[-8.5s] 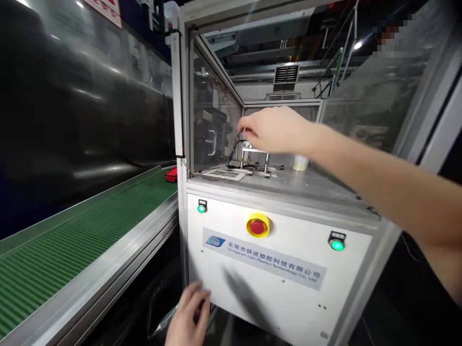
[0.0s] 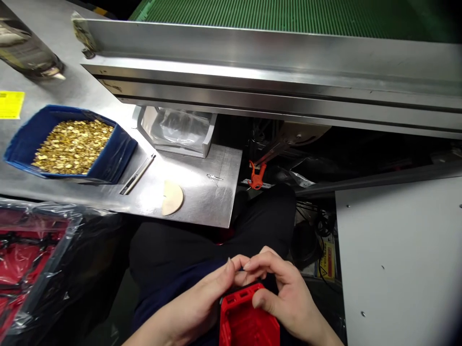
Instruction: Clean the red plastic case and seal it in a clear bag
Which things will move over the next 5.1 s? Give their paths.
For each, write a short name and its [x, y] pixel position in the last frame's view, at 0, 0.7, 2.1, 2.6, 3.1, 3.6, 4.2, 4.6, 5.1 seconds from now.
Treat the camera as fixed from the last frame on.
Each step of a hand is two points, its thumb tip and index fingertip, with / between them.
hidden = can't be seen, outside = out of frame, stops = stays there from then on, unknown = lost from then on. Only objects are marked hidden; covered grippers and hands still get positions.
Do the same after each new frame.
red and black plastic case: [249, 319] [229, 318] [242, 302] [236, 319] [231, 317] [229, 325] [234, 323] [220, 290] [220, 268]
small metal nail clipper: [214, 177] [219, 177] [255, 258] [235, 273] [227, 273] [235, 273] [232, 214] [210, 191] [209, 190]
left hand: [230, 265]/[260, 268] [209, 344]/[235, 258] [245, 316]/[244, 252] [241, 298]/[257, 264] [240, 299]/[255, 273] [234, 321]/[251, 289] outside/[248, 266] [236, 303]/[223, 250] [227, 250]/[221, 229]
right hand: [254, 309]/[245, 272] [220, 183]/[220, 180] [258, 271]/[251, 265] [249, 284]/[237, 270] [247, 283]/[232, 267] [251, 282]/[240, 268] [231, 213]/[233, 210] [210, 199]/[216, 185] [224, 304]/[224, 299]

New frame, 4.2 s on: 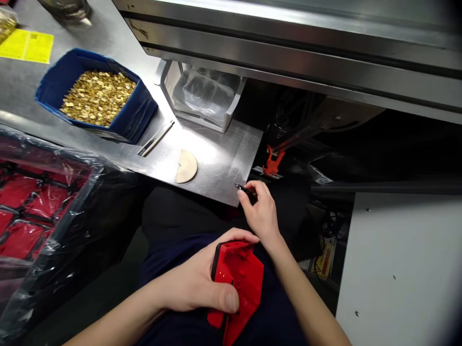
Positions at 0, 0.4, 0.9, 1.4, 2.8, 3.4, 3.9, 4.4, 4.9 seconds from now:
red and black plastic case: [238, 286] [225, 256] [226, 238] [219, 247] [229, 245] [226, 226] [225, 218] [226, 226] [236, 224]
small metal nail clipper: [244, 189] [224, 164] stops
left hand: [237, 307]/[255, 241] [241, 270]/[231, 222] [235, 221]/[231, 203] [217, 207]/[230, 216] [223, 216]/[238, 225] [218, 206]/[231, 204] [228, 221]/[231, 196] [222, 207]/[236, 207] [249, 257]/[234, 194]
right hand: [243, 190]/[245, 188] [223, 173]/[230, 161] [226, 270]/[226, 266] [229, 269]/[229, 277] [231, 244]/[227, 248] [227, 239]/[225, 247] [230, 221]/[234, 240] [224, 232]/[221, 223] [254, 216]/[252, 232]

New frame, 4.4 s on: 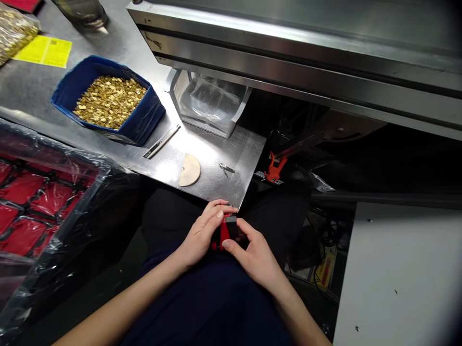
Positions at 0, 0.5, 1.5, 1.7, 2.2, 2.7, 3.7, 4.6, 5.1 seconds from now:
red and black plastic case: [227, 232] [237, 231] [254, 238] [246, 248] [206, 240] [182, 242] [206, 272] [214, 281] [215, 279]
cream half-round felt pad: [190, 170] [190, 170] [190, 170] [190, 170] [190, 170] [185, 165] [251, 305] [230, 285] [231, 279]
left hand: [224, 213]/[237, 213] [248, 265]/[236, 200] [245, 285]/[233, 218] [226, 289]/[224, 215] [187, 205]/[214, 200] [162, 216]/[186, 211] [203, 226]/[222, 233] [217, 233]/[231, 237] [220, 230]/[233, 237]
right hand: [225, 239]/[222, 229] [256, 223]/[252, 239] [269, 234]/[258, 230] [256, 234]/[248, 236] [221, 227]/[221, 243] [174, 176]/[193, 158] [246, 313]/[244, 300] [237, 297]/[242, 300] [239, 291]/[246, 295]

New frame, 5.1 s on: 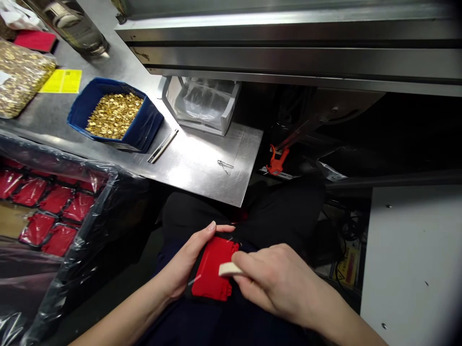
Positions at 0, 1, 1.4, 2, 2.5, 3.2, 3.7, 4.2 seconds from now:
red and black plastic case: [215, 269] [213, 269] [213, 267] [213, 266] [211, 267] [207, 267] [211, 264] [205, 255]
cream half-round felt pad: [230, 269] [227, 277] [229, 266] [234, 258] [223, 262] [229, 257] [217, 266] [241, 207]
left hand: [217, 223]/[232, 230] [216, 221]/[232, 231] [217, 221]/[232, 231] [217, 221]/[232, 231] [213, 225]/[229, 231] [209, 226]/[224, 232] [212, 222]/[226, 231] [205, 214]/[223, 225]
right hand: [238, 280]/[245, 284] [240, 273]/[246, 278] [240, 271]/[247, 276] [240, 268]/[245, 273] [234, 273]/[232, 274] [233, 271]/[232, 272] [229, 269]/[229, 270] [234, 205]/[235, 207]

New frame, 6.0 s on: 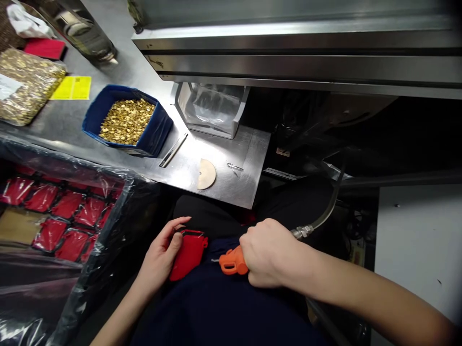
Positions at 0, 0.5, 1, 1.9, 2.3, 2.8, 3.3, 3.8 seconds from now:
red and black plastic case: [188, 255] [186, 245] [192, 248] [205, 255] [193, 262] [185, 248] [191, 259] [202, 248]
orange air blow gun: [235, 260] [242, 263] [259, 256] [270, 248] [263, 263] [282, 184] [277, 161] [282, 161]
left hand: [183, 230]/[189, 223] [198, 251]/[177, 222] unknown
right hand: [249, 269]/[256, 265] [261, 265]/[264, 261] [279, 252]/[279, 250] [291, 253]/[289, 254] [282, 263]/[281, 261] [282, 185]/[273, 177] [283, 160]/[276, 153] [290, 165]/[283, 151]

